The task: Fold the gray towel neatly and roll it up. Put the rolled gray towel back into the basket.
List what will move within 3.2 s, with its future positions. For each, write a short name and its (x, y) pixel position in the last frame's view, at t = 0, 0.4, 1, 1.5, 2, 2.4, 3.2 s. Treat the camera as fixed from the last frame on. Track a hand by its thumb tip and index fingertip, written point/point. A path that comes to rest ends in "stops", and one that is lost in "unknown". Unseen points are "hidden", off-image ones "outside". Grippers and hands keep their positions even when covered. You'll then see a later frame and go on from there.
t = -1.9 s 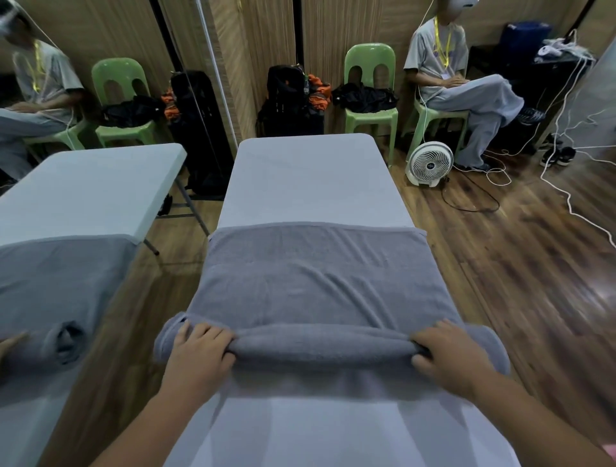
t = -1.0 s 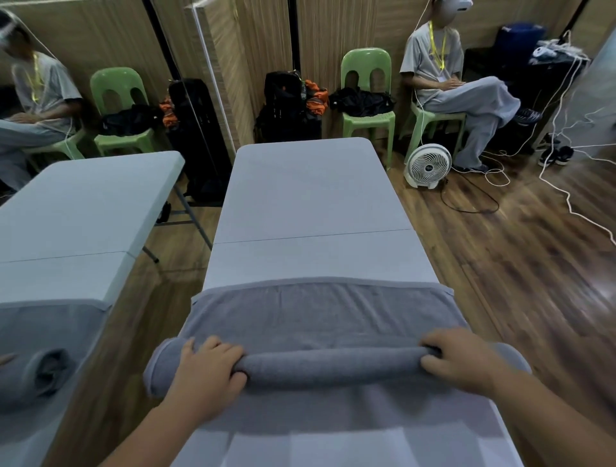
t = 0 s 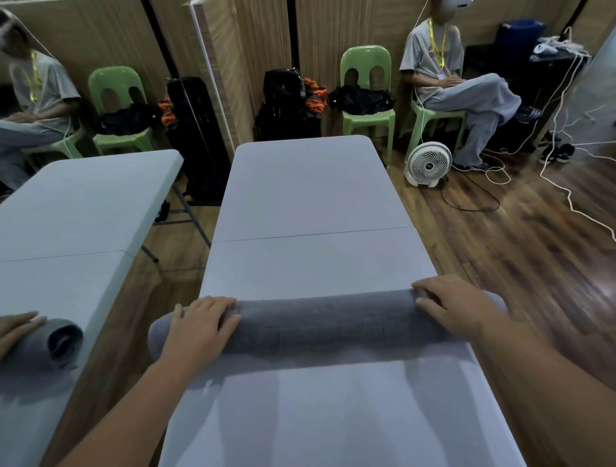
gray towel: (327, 323) (328, 313) (339, 346) (334, 343) outside hidden outside
left hand: (236, 315)/(235, 302) (245, 335)/(236, 310) (343, 388)/(342, 391) (301, 363)/(310, 306) (531, 372)/(561, 309) outside outside
right hand: (419, 300)/(412, 288) (422, 324)/(412, 304) (354, 412)/(349, 336) (376, 354)/(353, 300) outside outside outside

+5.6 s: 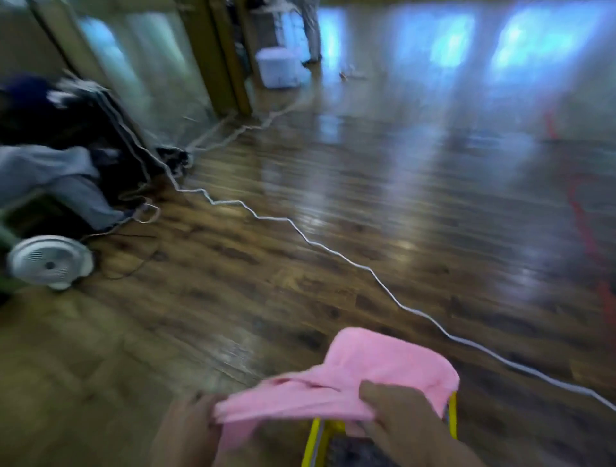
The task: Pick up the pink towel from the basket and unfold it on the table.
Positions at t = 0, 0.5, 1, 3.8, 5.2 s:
pink towel: hidden (123, 284) outside hidden hidden

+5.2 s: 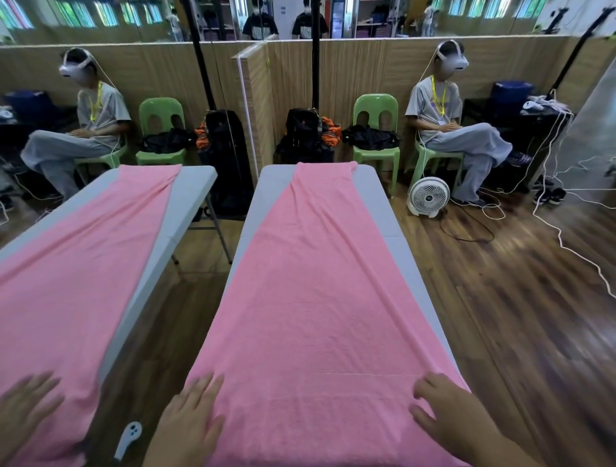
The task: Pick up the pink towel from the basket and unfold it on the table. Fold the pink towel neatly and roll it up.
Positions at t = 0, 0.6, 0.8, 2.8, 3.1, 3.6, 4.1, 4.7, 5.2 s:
pink towel: (325, 313) (328, 298) (327, 291) (342, 248) (351, 250) (336, 229) (337, 212) (348, 199) (344, 223)
left hand: (223, 412)/(219, 381) (292, 382)/(289, 351) (313, 338)/(313, 317) (406, 267)/(381, 254) (412, 273)/(402, 271) (382, 239)/(360, 234) (337, 219)/(326, 220) (348, 214)/(345, 216) (324, 214)/(314, 221)
right hand: (421, 399)/(424, 389) (379, 372)/(381, 358) (325, 348)/(322, 323) (396, 239)/(382, 240) (406, 234)/(394, 234) (367, 199)/(350, 195) (328, 174)/(317, 176) (362, 166)/(358, 165) (326, 206)/(320, 212)

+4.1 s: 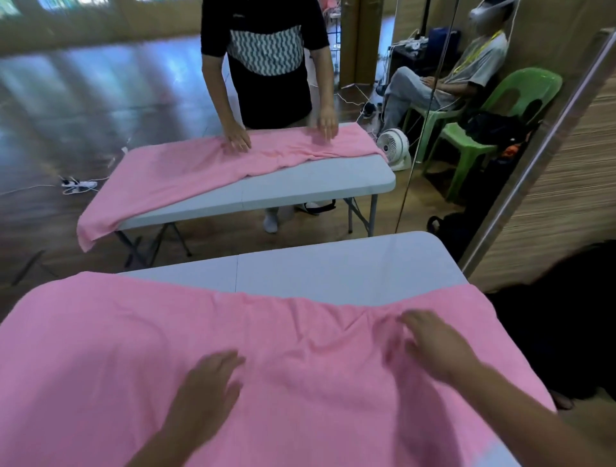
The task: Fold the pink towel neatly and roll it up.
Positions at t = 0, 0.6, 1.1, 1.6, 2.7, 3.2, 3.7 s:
pink towel: (274, 376) (267, 389) (245, 396) (216, 370) (353, 282) (319, 317) (299, 324)
left hand: (240, 376)/(247, 355) (221, 394)/(224, 389) (256, 349)/(258, 337) (251, 293)/(251, 296) (273, 185)/(265, 184) unknown
right hand: (416, 339)/(400, 317) (454, 430)/(458, 417) (275, 349)/(275, 342) (268, 309)/(280, 314) (476, 184)/(474, 179) (507, 366)/(511, 344) (433, 385)/(429, 351)

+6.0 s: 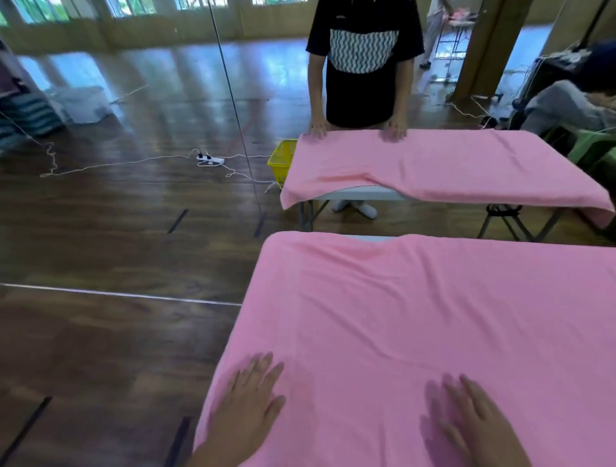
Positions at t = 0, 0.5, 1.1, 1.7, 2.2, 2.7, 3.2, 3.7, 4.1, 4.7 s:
pink towel: (414, 337) (374, 318) (378, 326) (337, 296) (342, 281) (371, 307) (374, 287) (389, 298) (392, 293) (394, 291)
left hand: (276, 402)/(276, 370) (232, 414)/(247, 399) (222, 337)/(252, 328) (250, 252)/(266, 250) (282, 227)/(285, 231) (276, 250)/(294, 256) (310, 230)/(311, 233) (293, 254)/(311, 262) (315, 232)/(318, 238) (311, 236)/(312, 241)
right hand: (414, 410)/(422, 382) (373, 392)/(386, 379) (226, 368)/(245, 350) (191, 438)/(199, 439) (209, 461)/(200, 456) (231, 410)/(254, 403) (273, 450)/(278, 441) (263, 391)/(290, 384) (279, 462)/(276, 447) (278, 416)/(278, 418)

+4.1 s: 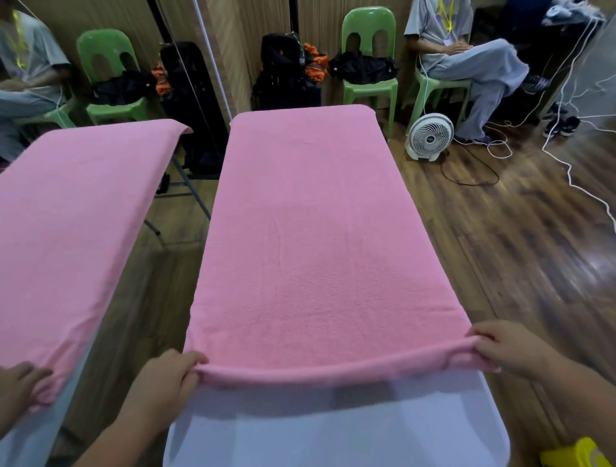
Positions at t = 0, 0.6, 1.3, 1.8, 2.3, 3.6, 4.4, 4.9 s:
pink towel: (316, 250) (312, 250) (313, 248) (317, 249) (315, 255) (316, 266) (317, 272) (320, 284)
left hand: (190, 373)/(200, 367) (198, 378)/(208, 377) (209, 368)/(218, 371) (218, 374)/(228, 357) (216, 349)/(219, 350) (214, 341)/(220, 340) (224, 347)/(227, 331) (222, 353)/(221, 354)
right hand: (483, 348)/(477, 353) (454, 360)/(452, 362) (433, 351)/(431, 352) (433, 359)/(422, 338) (426, 338)/(422, 327) (427, 319)/(423, 318) (412, 322)/(408, 309) (419, 327)/(417, 330)

